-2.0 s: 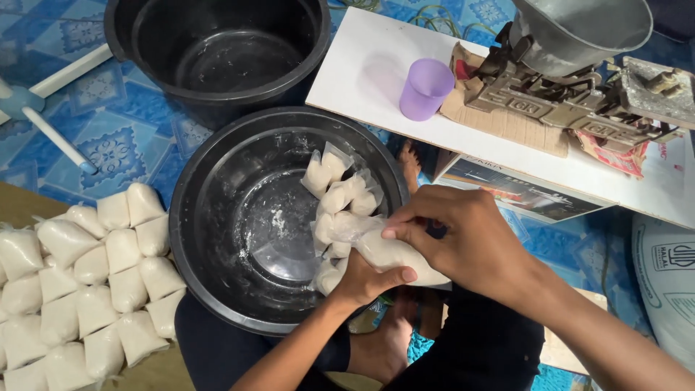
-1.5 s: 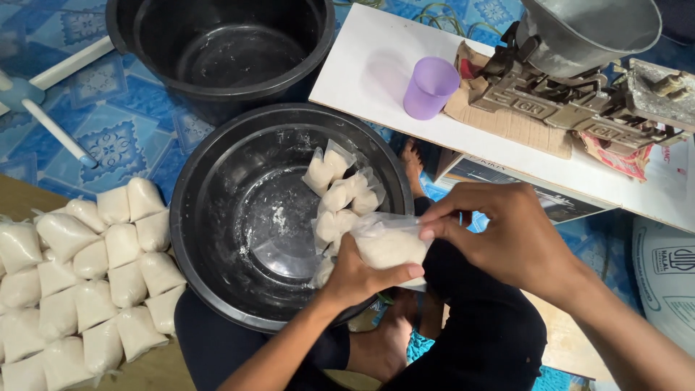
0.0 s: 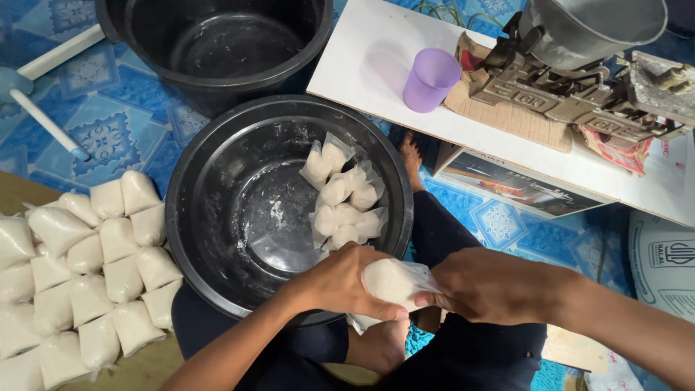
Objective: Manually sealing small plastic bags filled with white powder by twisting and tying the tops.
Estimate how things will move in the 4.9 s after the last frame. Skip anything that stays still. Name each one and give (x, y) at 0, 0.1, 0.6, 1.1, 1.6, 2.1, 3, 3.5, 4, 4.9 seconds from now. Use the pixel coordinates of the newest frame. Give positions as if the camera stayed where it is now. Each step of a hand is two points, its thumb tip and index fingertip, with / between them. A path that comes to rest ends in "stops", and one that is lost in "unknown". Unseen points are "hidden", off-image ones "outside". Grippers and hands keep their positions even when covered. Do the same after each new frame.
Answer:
small clear plastic bag of white powder: (391, 286) (391, 286) (398, 306) (399, 262) (400, 256) (409, 268) (404, 293) (400, 318) (393, 336) (392, 261)
left hand: (401, 316)/(401, 285) (401, 319)/(396, 289) (400, 339)/(409, 294) (427, 283)/(418, 262) (413, 272)/(411, 232) (425, 275)/(418, 263) (416, 313)/(423, 292) (409, 354)/(399, 318) (397, 371)/(403, 326) (410, 266)/(402, 248)
right hand: (413, 304)/(463, 306) (421, 306)/(466, 306) (456, 320)/(497, 334) (425, 272)/(440, 267) (448, 232)/(442, 232) (402, 242)/(400, 244) (414, 326)/(460, 307) (414, 326)/(452, 336) (454, 345)/(431, 325) (421, 275)/(406, 210)

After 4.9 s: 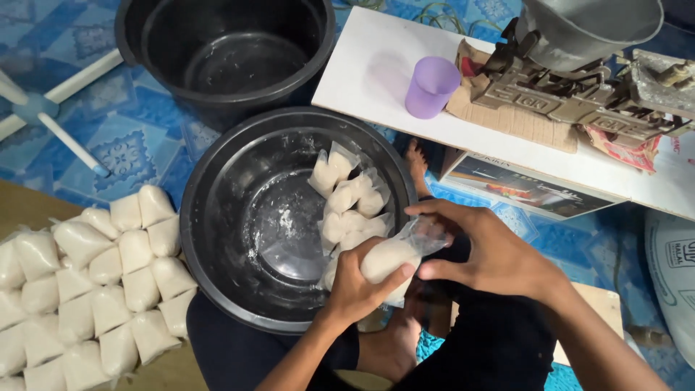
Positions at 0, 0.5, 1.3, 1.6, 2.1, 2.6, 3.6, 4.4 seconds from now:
small clear plastic bag of white powder: (392, 262) (420, 213) (420, 208) (420, 211) (410, 222) (418, 219) (399, 242) (407, 242)
left hand: (410, 267)/(403, 250) (432, 227)/(421, 183) (404, 202)/(409, 201) (413, 216)/(414, 189) (412, 228)/(377, 224) (402, 222)/(389, 214) (382, 243)/(371, 241) (398, 250)/(388, 236)
right hand: (418, 274)/(405, 213) (433, 206)/(425, 201) (438, 204)/(440, 200) (434, 207)/(440, 199) (427, 211)/(431, 206) (428, 216)/(434, 213) (413, 254)/(416, 229) (407, 250)/(438, 250)

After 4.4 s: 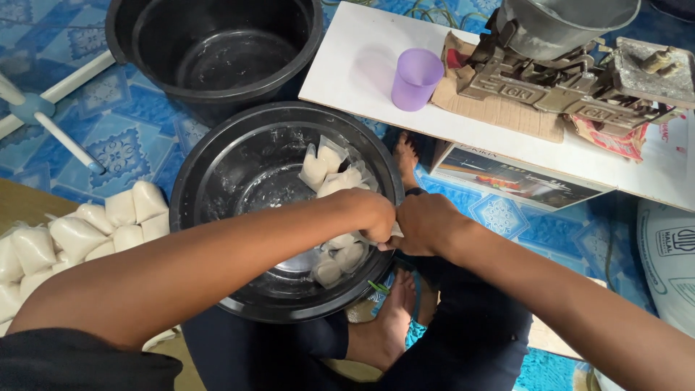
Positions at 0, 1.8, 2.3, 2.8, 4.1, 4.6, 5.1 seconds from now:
small clear plastic bag of white powder: (391, 232) (384, 225) (379, 216) (366, 229) (371, 242) (367, 246) (381, 248)
left hand: (383, 241)/(374, 228) (392, 236)/(379, 220) (386, 224)/(375, 220) (374, 230)/(378, 202) (371, 229)/(375, 221) (363, 234)/(344, 256) (402, 277)/(396, 215)

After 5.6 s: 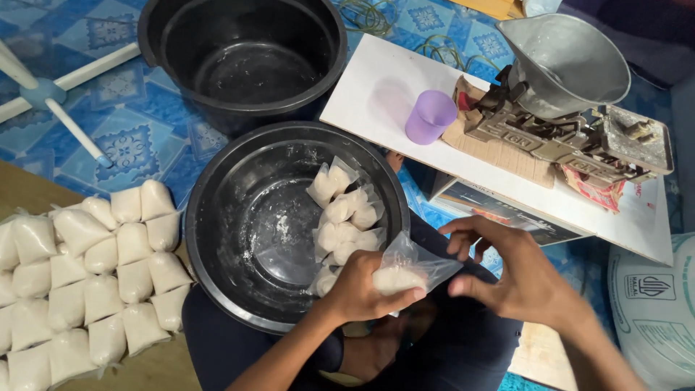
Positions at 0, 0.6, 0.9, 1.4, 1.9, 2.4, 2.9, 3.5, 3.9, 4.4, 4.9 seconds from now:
small clear plastic bag of white powder: (403, 278) (397, 292) (397, 299) (398, 286) (405, 257) (408, 251) (402, 249) (385, 250) (389, 265) (396, 276) (401, 287)
left hand: (420, 293)/(414, 276) (417, 313)/(384, 305) (420, 317)/(385, 311) (418, 298)/(415, 285) (404, 237)/(396, 242) (412, 265)/(391, 224) (389, 256)/(373, 237) (390, 249)/(372, 231) (377, 258)/(373, 253) (374, 272)/(370, 274) (392, 281)/(368, 287)
right hand: (444, 288)/(441, 239) (419, 314)/(451, 316) (433, 315)/(453, 316) (420, 291)/(443, 302) (423, 254)/(441, 263) (426, 240)/(441, 248) (426, 240)/(439, 248) (406, 247)/(414, 245) (408, 256)/(414, 261) (422, 271)/(435, 282) (410, 284)/(434, 305)

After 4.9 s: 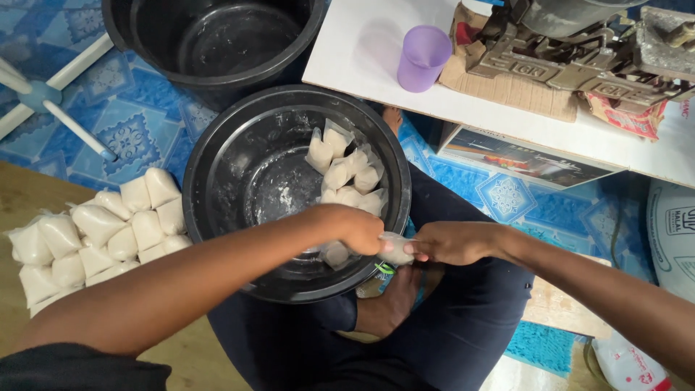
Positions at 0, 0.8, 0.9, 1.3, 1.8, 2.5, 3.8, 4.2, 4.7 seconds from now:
small clear plastic bag of white powder: (395, 250) (383, 244) (383, 243) (386, 215) (663, 240) (410, 233) (536, 195) (392, 279) (403, 198)
left hand: (385, 245)/(362, 252) (379, 233)/(367, 242) (378, 231)/(367, 240) (407, 203)/(403, 205) (517, 268)/(493, 252) (390, 204)/(390, 206) (496, 212)/(473, 211) (386, 264)/(361, 269) (396, 190)/(382, 206)
right hand: (404, 246)/(431, 266) (395, 232)/(408, 251) (396, 234)/(409, 251) (391, 226)/(388, 228) (466, 203)/(454, 223) (448, 214)/(471, 227) (452, 198)/(455, 230) (437, 250)/(430, 246) (424, 196)/(420, 210)

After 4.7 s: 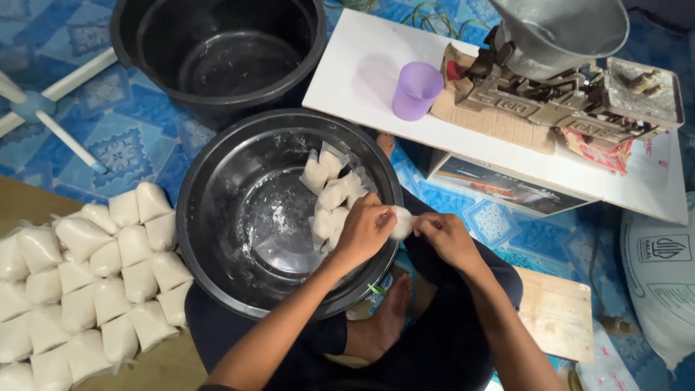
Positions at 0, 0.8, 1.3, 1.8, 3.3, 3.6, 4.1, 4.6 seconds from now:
left hand: (392, 215)/(378, 229) (396, 207)/(400, 219) (399, 213)/(404, 198) (407, 215)/(409, 215) (398, 216)/(403, 199) (402, 217)/(402, 203) (402, 214)/(408, 211) (403, 213)/(408, 212)
right hand: (418, 221)/(415, 235) (417, 208)/(408, 222) (409, 217)/(404, 209) (410, 212)/(411, 208) (409, 214)/(407, 212) (406, 225)/(409, 222) stops

